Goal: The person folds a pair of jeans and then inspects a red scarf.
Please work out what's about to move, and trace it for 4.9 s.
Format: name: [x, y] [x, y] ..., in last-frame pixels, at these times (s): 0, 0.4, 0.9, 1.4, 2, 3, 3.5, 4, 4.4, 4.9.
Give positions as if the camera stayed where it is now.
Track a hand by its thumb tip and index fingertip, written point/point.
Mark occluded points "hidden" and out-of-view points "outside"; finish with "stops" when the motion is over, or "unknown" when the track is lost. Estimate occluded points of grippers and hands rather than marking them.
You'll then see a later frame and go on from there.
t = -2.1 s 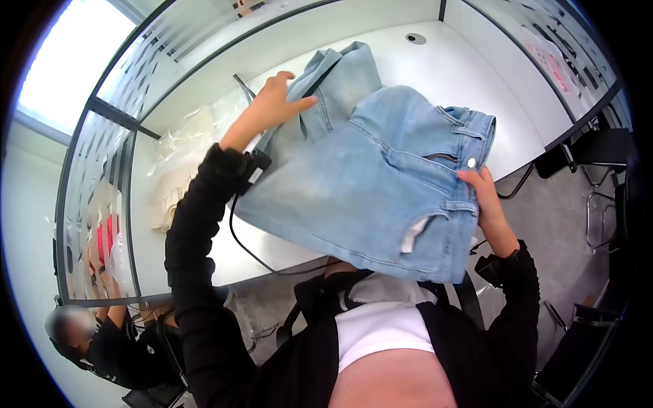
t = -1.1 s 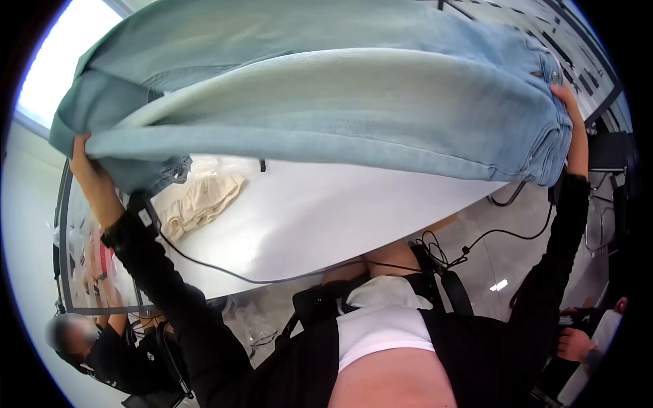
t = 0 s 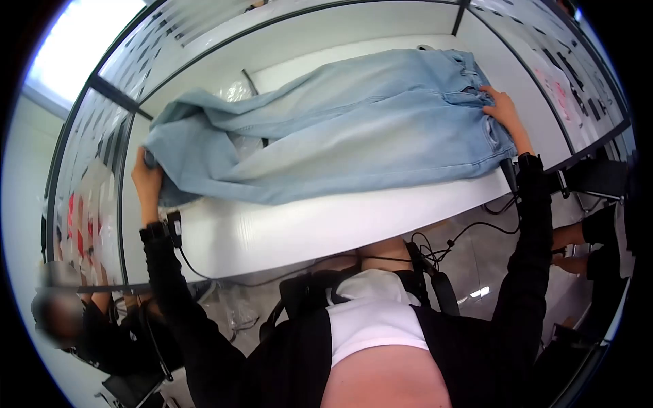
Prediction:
light blue jeans: [342, 138] [322, 142] [330, 162] [331, 158] [332, 146] [317, 158] [324, 161] [330, 179] [348, 177] [330, 176]
left hand: [154, 158]/[145, 145] [110, 197]/[103, 173] [176, 222]/[174, 183] [100, 114]/[98, 106] [87, 124]/[81, 131] [151, 250]/[155, 243] [152, 242]/[140, 235] [130, 264]/[118, 255] [164, 273]/[152, 260] [141, 224]/[133, 217]
right hand: [484, 111]/[479, 88] [510, 105]/[503, 84] [503, 117]/[497, 99] [500, 120]/[497, 101] [499, 119]/[497, 101] [525, 149]/[530, 143] [517, 154]/[530, 142] [538, 153]/[544, 138] [531, 160]/[534, 150] [515, 113]/[516, 106]

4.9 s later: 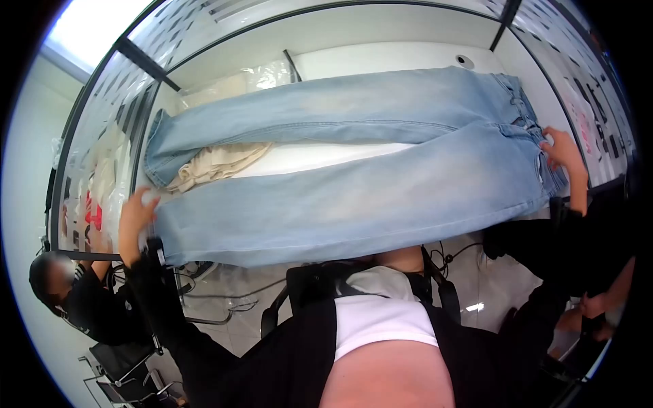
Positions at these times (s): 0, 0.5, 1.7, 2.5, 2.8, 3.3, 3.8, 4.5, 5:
light blue jeans: [357, 173] [365, 187] [344, 177] [349, 191] [349, 191] [349, 190] [381, 189] [373, 190] [390, 152]
left hand: [156, 197]/[148, 188] [174, 135]/[169, 115] [125, 108]/[121, 104] [135, 248]/[135, 229] [159, 263]/[157, 249] [176, 289]/[173, 275] [199, 243]/[196, 235] [207, 227]/[204, 219] [251, 202]/[244, 185]
right hand: [544, 144]/[545, 137] [500, 84]/[488, 68] [550, 77]/[546, 58] [562, 180]/[559, 166] [549, 185]/[548, 172] [549, 187]/[549, 181] [546, 153]/[558, 151] [541, 162]/[544, 151] unknown

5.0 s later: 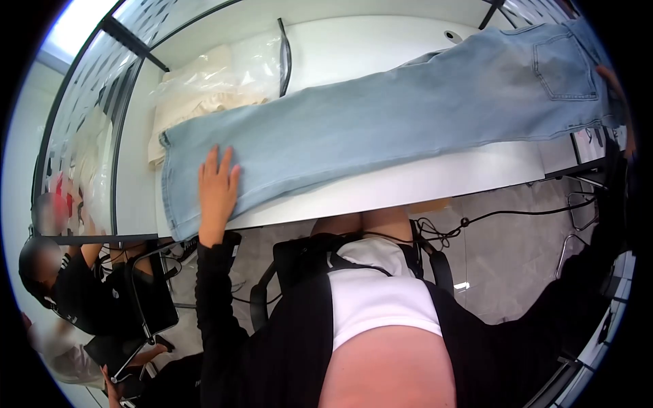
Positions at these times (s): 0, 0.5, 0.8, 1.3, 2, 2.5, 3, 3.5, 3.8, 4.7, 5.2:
light blue jeans: [377, 117] [230, 164] [278, 146] [277, 147] [282, 148] [373, 120] [317, 133] [345, 128] [352, 123] [355, 123] [358, 121]
left hand: [235, 168]/[227, 151] [151, 177]/[170, 155] [147, 193]/[167, 180] [154, 159]/[158, 164] [174, 193]/[170, 197] [257, 157]/[251, 153] [237, 153]/[225, 144] [296, 132]/[273, 115] [292, 105]/[285, 106] [284, 96]/[278, 101] [279, 91]/[272, 94]

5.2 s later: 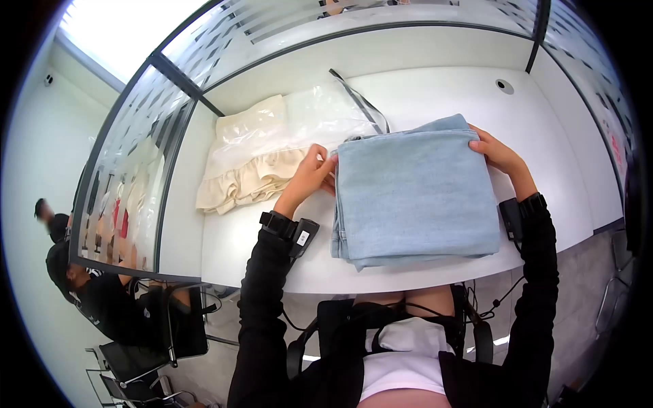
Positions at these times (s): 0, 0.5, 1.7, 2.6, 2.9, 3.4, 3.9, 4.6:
light blue jeans: [414, 194] [426, 195] [452, 159] [416, 206] [416, 206] [415, 214] [424, 236] [411, 237]
clear plastic bag with black zipper: [311, 117] [314, 115] [320, 142] [305, 146] [305, 149] [301, 150] [300, 144] [331, 134]
left hand: [334, 157]/[327, 159] [315, 140]/[314, 143] [299, 152]/[300, 159] [288, 155]/[278, 145] [332, 184]/[331, 166] [327, 199]/[330, 167] [310, 180]/[322, 164] [321, 174]/[325, 172]
right hand: [466, 145]/[454, 127] [486, 159]/[475, 144] [481, 131]/[498, 116] [496, 147]/[502, 166] [470, 125]/[473, 133] [388, 172]/[406, 155] [412, 198]/[408, 180] [397, 188]/[386, 155]

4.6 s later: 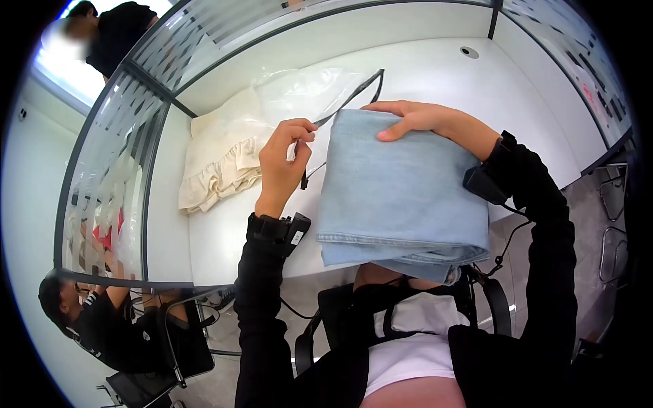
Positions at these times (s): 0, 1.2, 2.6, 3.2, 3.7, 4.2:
light blue jeans: [403, 189] [403, 167] [412, 169] [412, 169] [412, 169] [408, 160]
clear plastic bag with black zipper: [308, 100] [322, 101] [295, 76] [308, 85] [319, 92] [320, 95]
clear zip bag containing beige cloth: hidden hidden [376, 81] [309, 100] [445, 8] [488, 64]
left hand: [303, 141]/[307, 135] [318, 160]/[328, 130] [322, 154]/[319, 138] [325, 155]/[320, 138] [327, 156]/[321, 145] [317, 142]/[312, 146]
right hand: [381, 140]/[364, 119] [416, 101]/[407, 88] [439, 103]/[425, 61] [365, 121]/[312, 78] [492, 31]/outside [378, 178]/[351, 135]

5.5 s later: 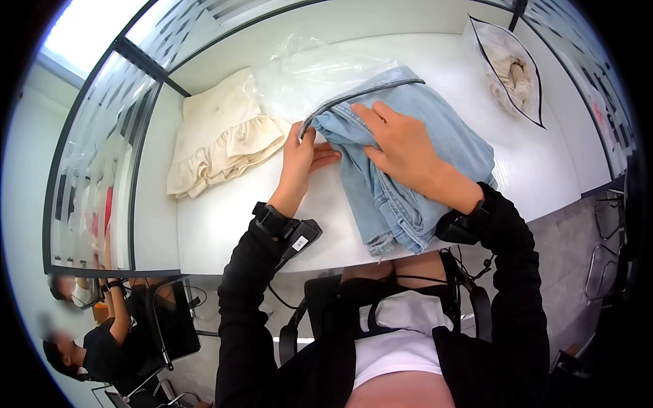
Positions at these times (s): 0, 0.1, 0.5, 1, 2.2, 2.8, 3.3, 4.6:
light blue jeans: [408, 158] [409, 159] [404, 160] [404, 160] [403, 170] [383, 154] [405, 134] [332, 169]
clear plastic bag with black zipper: [324, 80] [325, 79] [324, 76] [321, 76] [314, 85] [294, 82] [291, 91] [274, 91]
left hand: [313, 127]/[318, 126] [313, 126]/[318, 125] [314, 134]/[318, 124] [311, 135]/[316, 125] [319, 140]/[317, 126] [306, 136]/[303, 123] [313, 138]/[296, 119] [276, 131]/[269, 134]
right hand: [373, 145]/[358, 107] [373, 145]/[358, 107] [397, 121]/[400, 101] [465, 205]/[457, 200] [478, 182]/[440, 188] [451, 169]/[420, 164] [458, 165]/[441, 152] [360, 179]/[346, 154]

